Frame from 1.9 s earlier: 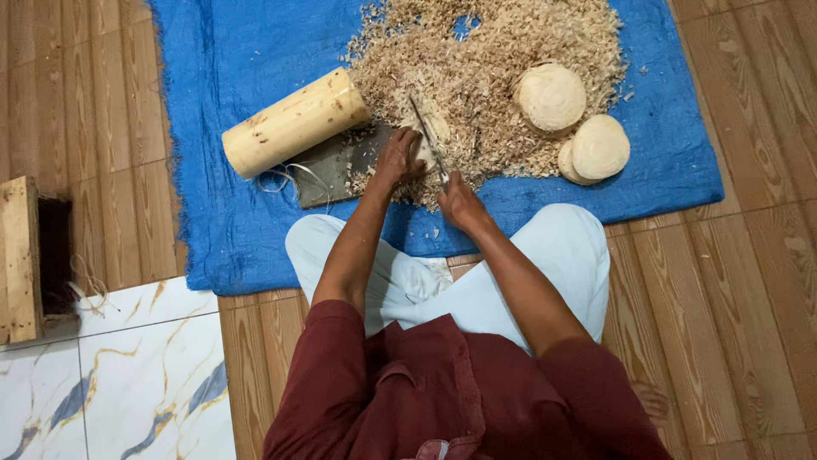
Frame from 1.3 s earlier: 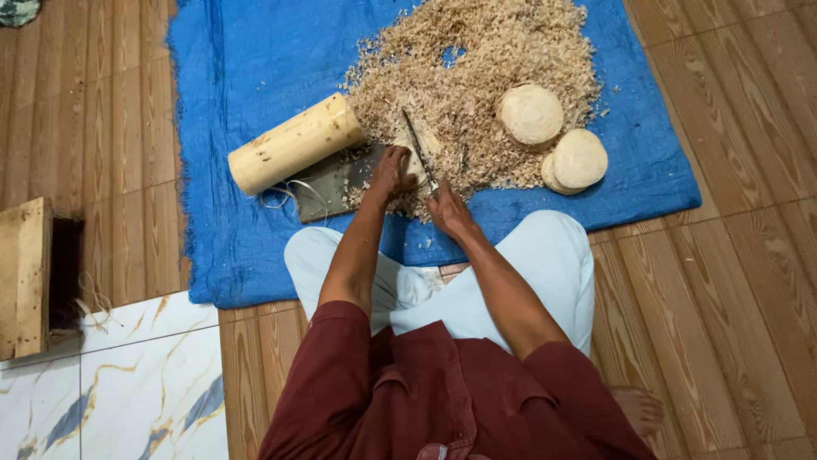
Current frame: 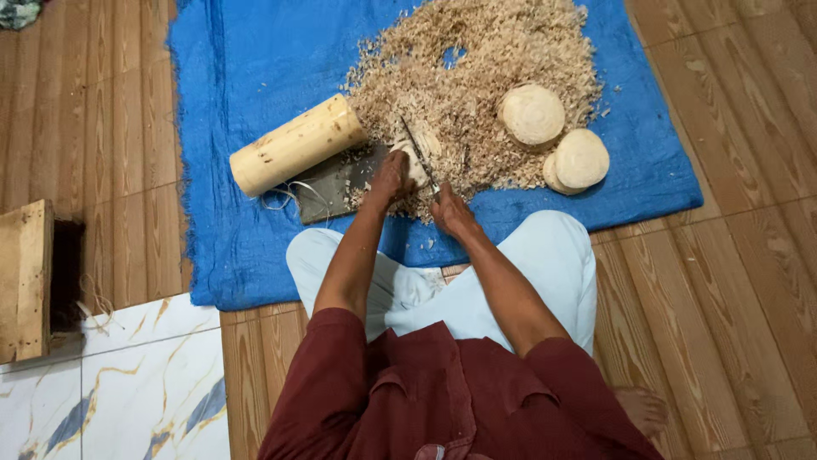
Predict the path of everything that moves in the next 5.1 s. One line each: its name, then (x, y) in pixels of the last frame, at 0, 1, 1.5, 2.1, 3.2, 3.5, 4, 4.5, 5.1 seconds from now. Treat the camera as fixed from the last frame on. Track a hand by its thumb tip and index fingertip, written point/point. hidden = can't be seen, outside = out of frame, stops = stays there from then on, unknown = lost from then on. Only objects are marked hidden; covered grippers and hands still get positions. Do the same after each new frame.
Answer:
long dark-bladed knife: (421, 160) (421, 165) (415, 164) (420, 180) (414, 181) (418, 179) (412, 160) (412, 183) (416, 173)
right hand: (434, 204)/(446, 190) (435, 208)/(446, 198) (427, 206)/(440, 186) (433, 227)/(444, 215) (429, 221)/(440, 208) (432, 225)/(444, 210) (427, 205)/(438, 193) (430, 223)/(439, 210) (430, 214)/(441, 203)

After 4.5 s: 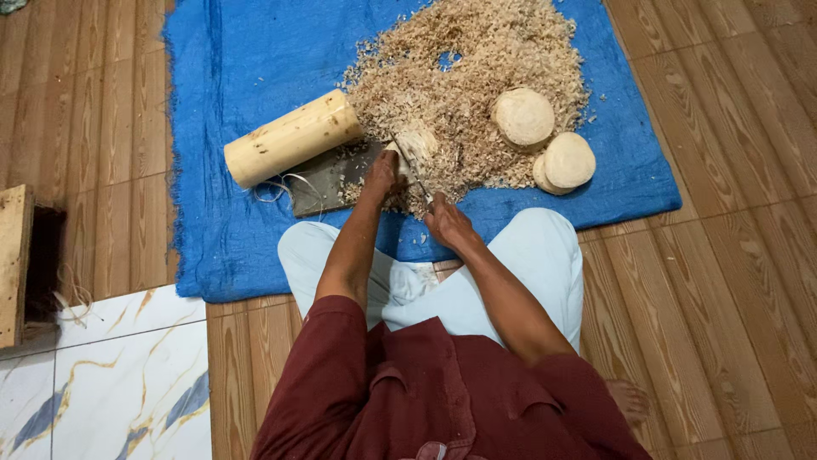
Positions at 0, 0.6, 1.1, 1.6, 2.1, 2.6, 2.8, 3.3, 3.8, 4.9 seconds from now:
long dark-bladed knife: (412, 174) (416, 164) (408, 155) (414, 180) (416, 167) (410, 152) (412, 167) (414, 175) (408, 150) (404, 151)
right hand: (428, 214)/(438, 202) (428, 206)/(439, 196) (424, 201)/(434, 189) (429, 223)/(440, 210) (426, 210)/(437, 201) (422, 196)/(432, 186) (425, 207)/(436, 192) (427, 221)/(439, 210) (425, 197)/(433, 192) (417, 198)/(428, 188)

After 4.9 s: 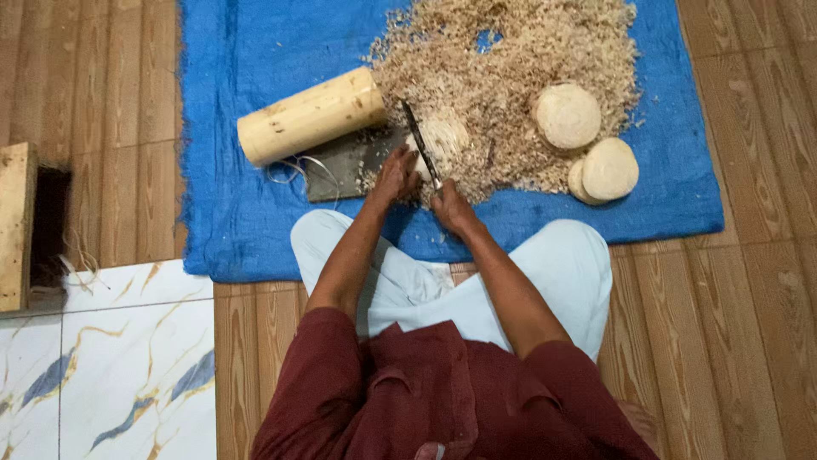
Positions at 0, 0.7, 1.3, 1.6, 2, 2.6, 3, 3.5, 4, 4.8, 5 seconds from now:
long dark-bladed knife: (423, 146) (428, 181) (420, 150) (420, 164) (424, 179) (417, 154) (421, 186) (419, 161) (419, 168) (413, 161) (415, 158)
left hand: (417, 172)/(415, 150) (415, 168)/(411, 147) (415, 170)/(407, 151) (414, 172)/(407, 157) (412, 167)/(410, 148) (410, 167)/(405, 155) (409, 160)/(407, 148) (410, 164)/(408, 152) (406, 160)/(404, 159) (407, 162)/(402, 158) (405, 154)/(399, 145)
right hand: (432, 196)/(444, 186) (440, 223)/(453, 212) (432, 200)/(442, 184) (433, 208)/(445, 192) (436, 224)/(448, 214) (430, 203)/(439, 191) (433, 225)/(446, 216) (428, 208)/(440, 197) (431, 215)/(444, 201) (424, 204)/(435, 194) (430, 207)/(440, 190)

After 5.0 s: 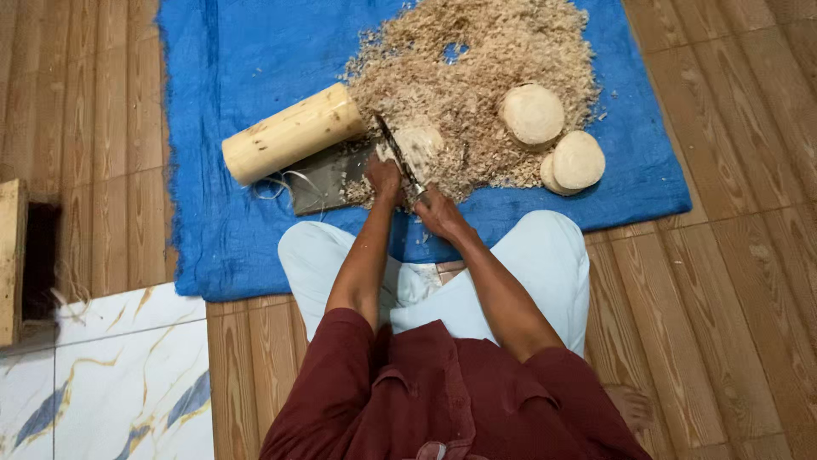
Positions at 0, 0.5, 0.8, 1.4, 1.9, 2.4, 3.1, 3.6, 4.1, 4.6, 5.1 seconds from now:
long dark-bladed knife: (400, 156) (451, 138) (429, 154) (475, 137) (468, 139) (461, 138) (442, 144) (441, 145) (438, 142) (431, 139) (426, 146)
pale banana stem slices: (412, 147) (417, 142) (408, 137) (423, 139) (441, 140) (435, 142) (431, 143) (432, 143) (433, 140) (423, 141) (423, 143)
left hand: (390, 154)/(383, 146) (441, 142)/(387, 139) (424, 144)/(384, 137) (436, 155)/(414, 124) (448, 175)/(433, 115) (437, 159)/(427, 128) (431, 165)/(413, 132) (432, 158)/(415, 129) (432, 156)/(416, 127) (425, 159)/(403, 131) (425, 159)/(407, 127)
right hand: (418, 203)/(426, 186) (456, 193)/(471, 170) (438, 208)/(450, 185) (465, 184)/(478, 179) (464, 192)/(480, 174) (462, 192)/(476, 173) (450, 191)/(466, 177) (449, 193)/(464, 184) (446, 187)/(463, 176) (444, 191)/(456, 177) (441, 198)/(454, 183)

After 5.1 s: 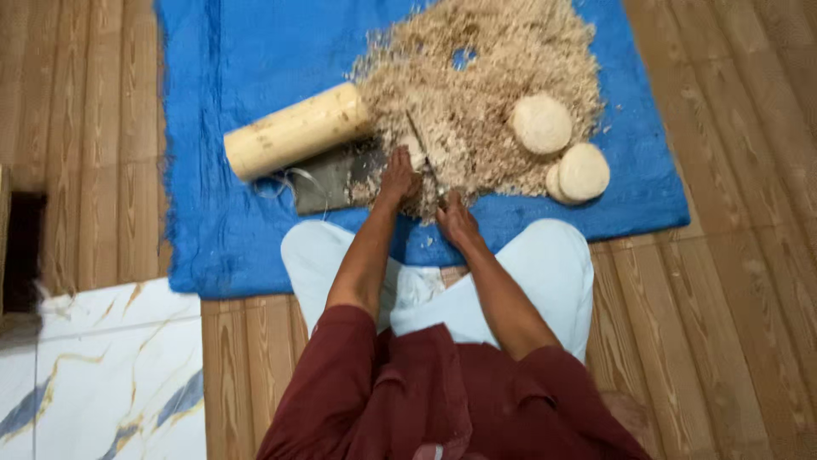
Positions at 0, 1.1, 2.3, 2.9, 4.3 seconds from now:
long dark-bladed knife: (424, 156) (427, 118) (416, 159) (418, 144) (424, 131)
left hand: (422, 169)/(406, 136) (421, 175)/(407, 140) (415, 172)/(395, 142) (405, 166)/(403, 140) (412, 166)/(413, 153)
right hand: (437, 208)/(450, 194) (438, 189)/(451, 177) (429, 210)/(445, 193) (428, 199)/(442, 187) (435, 197)/(447, 189)

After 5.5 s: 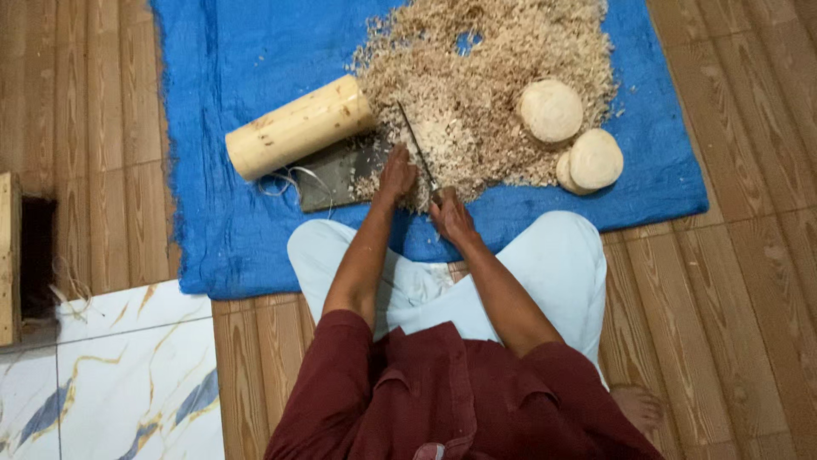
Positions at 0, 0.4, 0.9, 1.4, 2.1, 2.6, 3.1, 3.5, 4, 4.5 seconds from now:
long dark-bladed knife: (419, 151) (413, 123) (417, 152) (460, 142) (437, 155) (451, 146) (458, 114) (453, 132) (431, 141) (425, 144)
left hand: (415, 161)/(408, 141) (405, 166)/(405, 152) (413, 165)/(390, 142) (428, 159)/(431, 142) (426, 155)/(426, 151) (435, 177)/(411, 148) (429, 154)/(427, 141) (416, 151)/(416, 135) (416, 148)/(411, 141) (401, 143)/(409, 140)
right hand: (433, 204)/(444, 193) (430, 194)/(442, 186) (433, 201)/(444, 190) (460, 196)/(475, 188) (450, 206)/(461, 198) (460, 199)/(477, 189) (460, 186)/(477, 175) (457, 186)/(471, 179) (445, 193)/(459, 184) (439, 195)/(455, 184)

